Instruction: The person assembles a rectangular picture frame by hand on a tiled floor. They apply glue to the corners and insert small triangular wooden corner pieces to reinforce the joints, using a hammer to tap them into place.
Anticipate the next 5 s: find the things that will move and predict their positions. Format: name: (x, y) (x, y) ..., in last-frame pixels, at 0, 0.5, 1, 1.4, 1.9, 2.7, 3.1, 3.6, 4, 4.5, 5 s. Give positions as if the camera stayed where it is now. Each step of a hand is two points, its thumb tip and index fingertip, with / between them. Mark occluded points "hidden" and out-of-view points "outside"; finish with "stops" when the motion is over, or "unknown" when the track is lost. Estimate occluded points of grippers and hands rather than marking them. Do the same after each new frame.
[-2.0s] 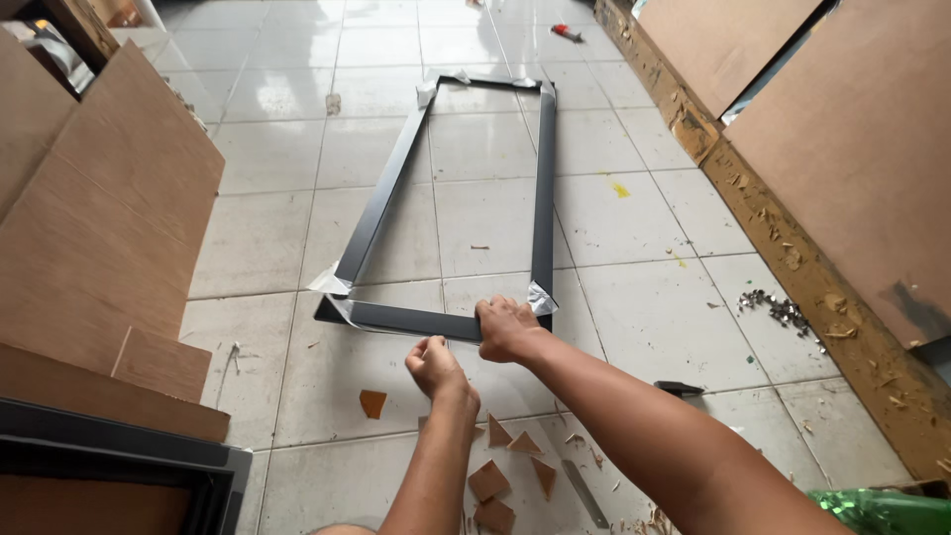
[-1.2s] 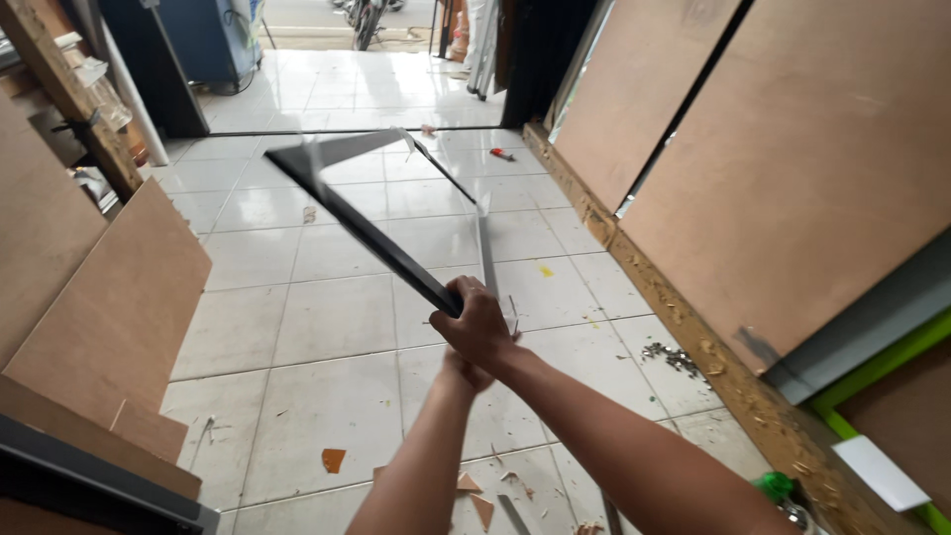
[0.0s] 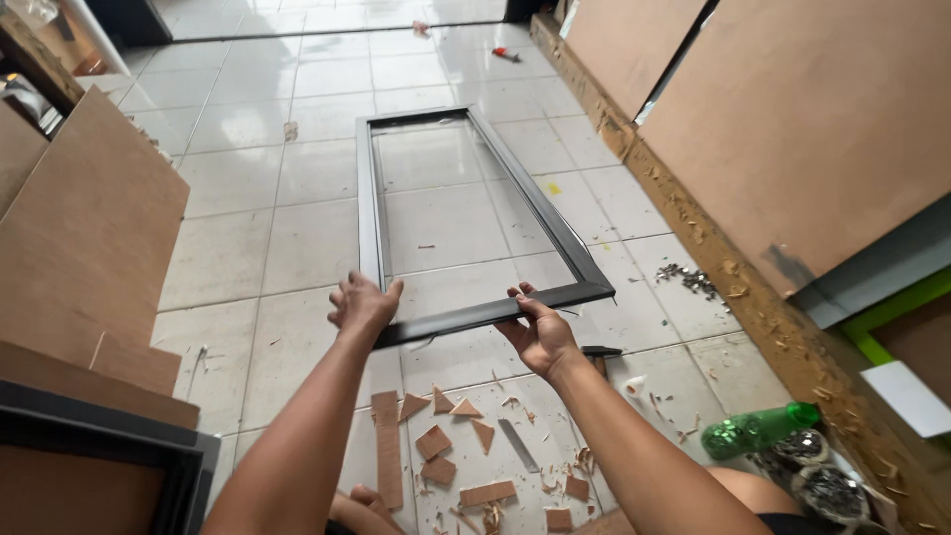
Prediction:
black rectangular picture frame: (461, 220) (391, 220) (384, 229) (397, 225) (403, 217) (383, 232) (375, 234) stops
flat metal blade: (519, 446) hidden hidden hidden hidden (486, 404) (500, 331) (448, 381) (465, 373) (457, 397) (446, 404)
pile of plywood corner pieces: (443, 446) (443, 446) (447, 483) stops
left hand: (398, 279)/(356, 278) (388, 318)/(388, 335) (396, 329)/(370, 348) (401, 319)/(368, 339) (387, 305)/(379, 312) (316, 335)/(298, 359) (389, 284)/(380, 266) (414, 416)/(420, 413) (406, 410)/(411, 409) (410, 412)/(414, 413) (416, 410)/(418, 406)
right hand: (518, 297)/(523, 287) (390, 355)/(394, 353) (442, 437)/(442, 399) (431, 392)/(453, 353) (459, 400)/(459, 397) (491, 424)/(493, 420) (509, 338)/(507, 327) (458, 397)/(449, 391) (477, 385)/(468, 381) (472, 414)/(466, 411) (455, 417)/(449, 418)

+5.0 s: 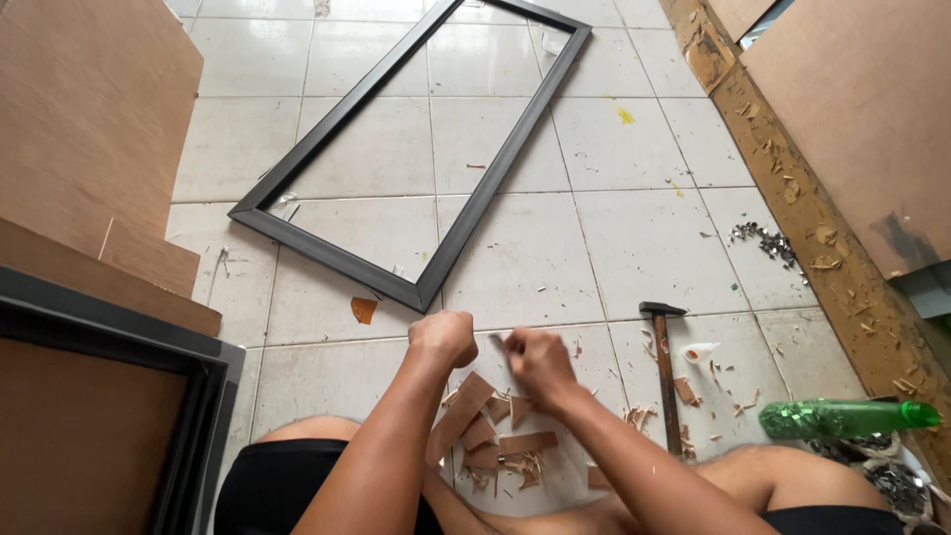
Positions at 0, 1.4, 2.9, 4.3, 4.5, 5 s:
black rectangular picture frame: (425, 141) (425, 141) (425, 141) (445, 133) (462, 134) (504, 136)
flat metal blade: (499, 343) (546, 268) (515, 289) hidden hidden (505, 395)
left hand: (461, 344)/(459, 339) (450, 314)/(446, 303) (452, 311)/(448, 300) (461, 298)/(456, 283) (483, 302)/(475, 284) (473, 250)/(434, 272)
right hand: (503, 357)/(496, 357) (550, 277)/(547, 271) (519, 295)/(514, 292) (456, 381)/(435, 351) (502, 310)/(481, 322) (535, 262)/(525, 279)

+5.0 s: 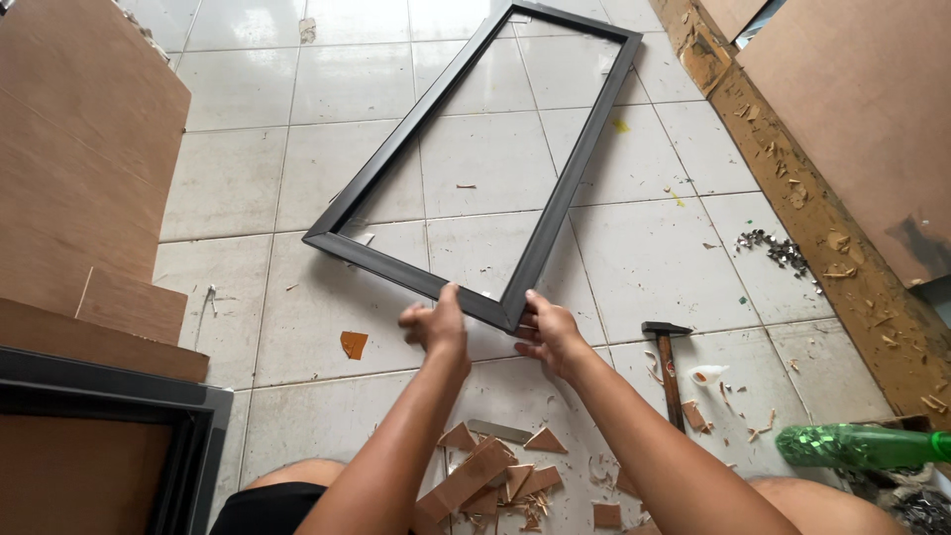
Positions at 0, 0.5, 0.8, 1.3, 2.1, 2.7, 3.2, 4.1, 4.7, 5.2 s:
small bunch of metal nails: hidden hidden hidden hidden hidden outside outside (621, 401) (611, 401) (611, 401)
left hand: (458, 284)/(420, 308) (470, 288)/(443, 292) (478, 301)/(438, 303) (538, 386)/(531, 353) outside outside outside (610, 469)/(612, 415) (562, 417)/(564, 377) (520, 371)/(505, 327)
right hand: (526, 290)/(517, 306) (461, 376)/(465, 343) (519, 394)/(511, 394) (700, 408)/(706, 427) outside outside outside (640, 386)/(627, 372) (624, 402)/(615, 396) (599, 375)/(604, 368)

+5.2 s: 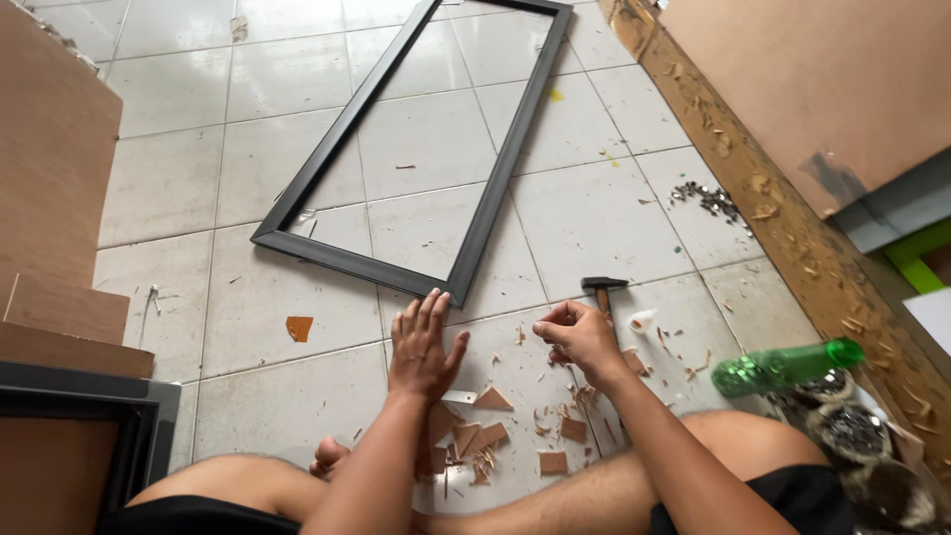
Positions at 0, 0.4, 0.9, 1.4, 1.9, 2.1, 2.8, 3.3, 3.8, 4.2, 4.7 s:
hammer with wooden handle: (605, 303) (605, 303) (605, 303) (605, 303) (605, 303) (605, 303) (600, 344) (485, 309) (470, 319) (468, 315) (473, 302)
right hand: (536, 330)/(542, 323) (466, 285)/(465, 277) (455, 286)/(443, 280) (454, 285)/(443, 247) (456, 285)/(447, 251) (463, 287)/(452, 261) (582, 338)/(603, 313) (484, 332)/(480, 290) (469, 343)/(458, 300) (468, 337)/(455, 296) (471, 329)/(469, 286)

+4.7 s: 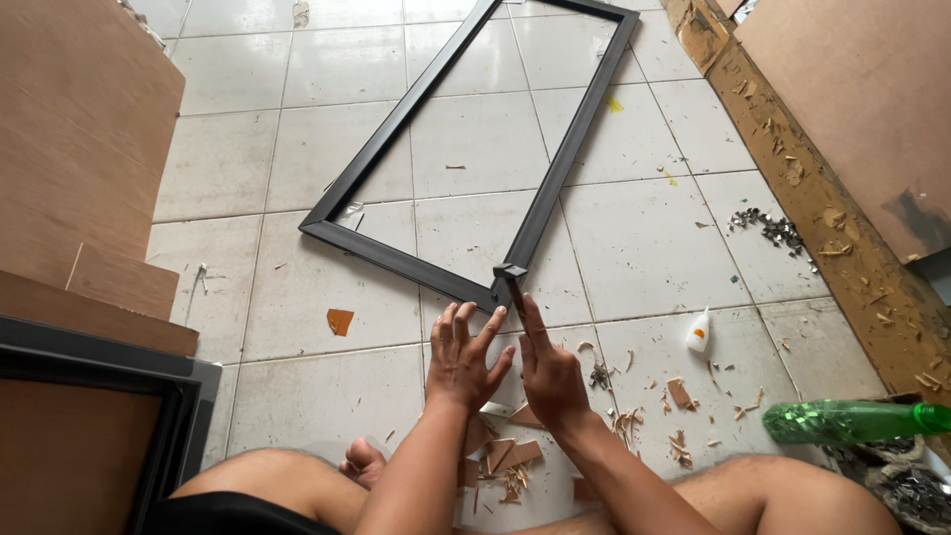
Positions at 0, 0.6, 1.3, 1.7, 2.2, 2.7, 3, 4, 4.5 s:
hammer with wooden handle: (526, 312) (518, 324) (599, 313) (624, 325) stops
right hand: (524, 340)/(525, 296) (514, 343)/(510, 302) (589, 312)/(587, 333) (608, 355)/(606, 343) (593, 372)/(592, 373) (532, 308)/(536, 296) (520, 283)/(516, 272) (521, 307)/(509, 287) (504, 311)/(500, 305)

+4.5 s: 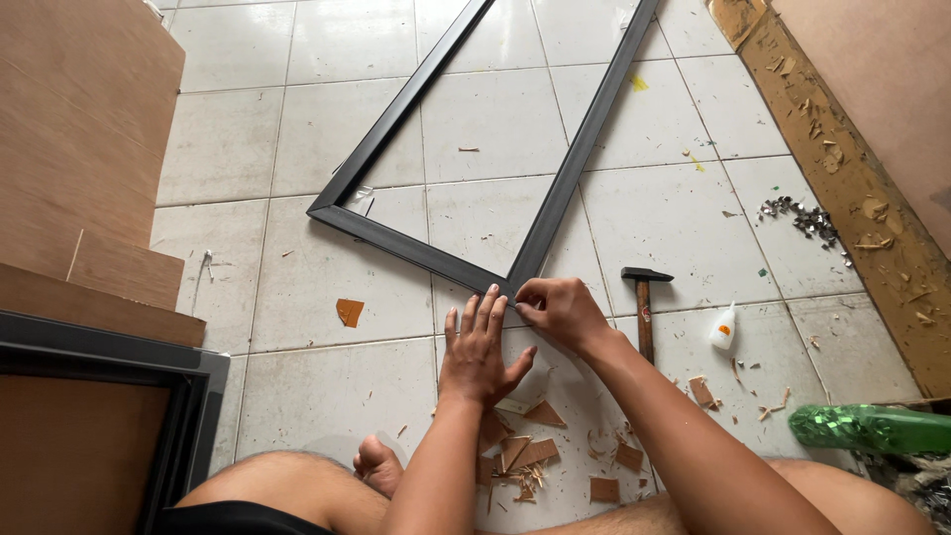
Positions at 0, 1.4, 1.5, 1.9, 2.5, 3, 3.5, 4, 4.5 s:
hammer with wooden handle: (645, 318) (645, 318) (645, 318) (646, 327) (556, 331) (543, 334) (544, 330) (548, 320) (548, 320)
right hand: (519, 306)/(514, 300) (520, 296)/(516, 290) (520, 295)/(514, 289) (611, 321)/(617, 291) (559, 366)/(557, 314) (546, 359)/(532, 314) (544, 355)/(534, 307) (544, 348)/(542, 300) (545, 348)/(539, 299)

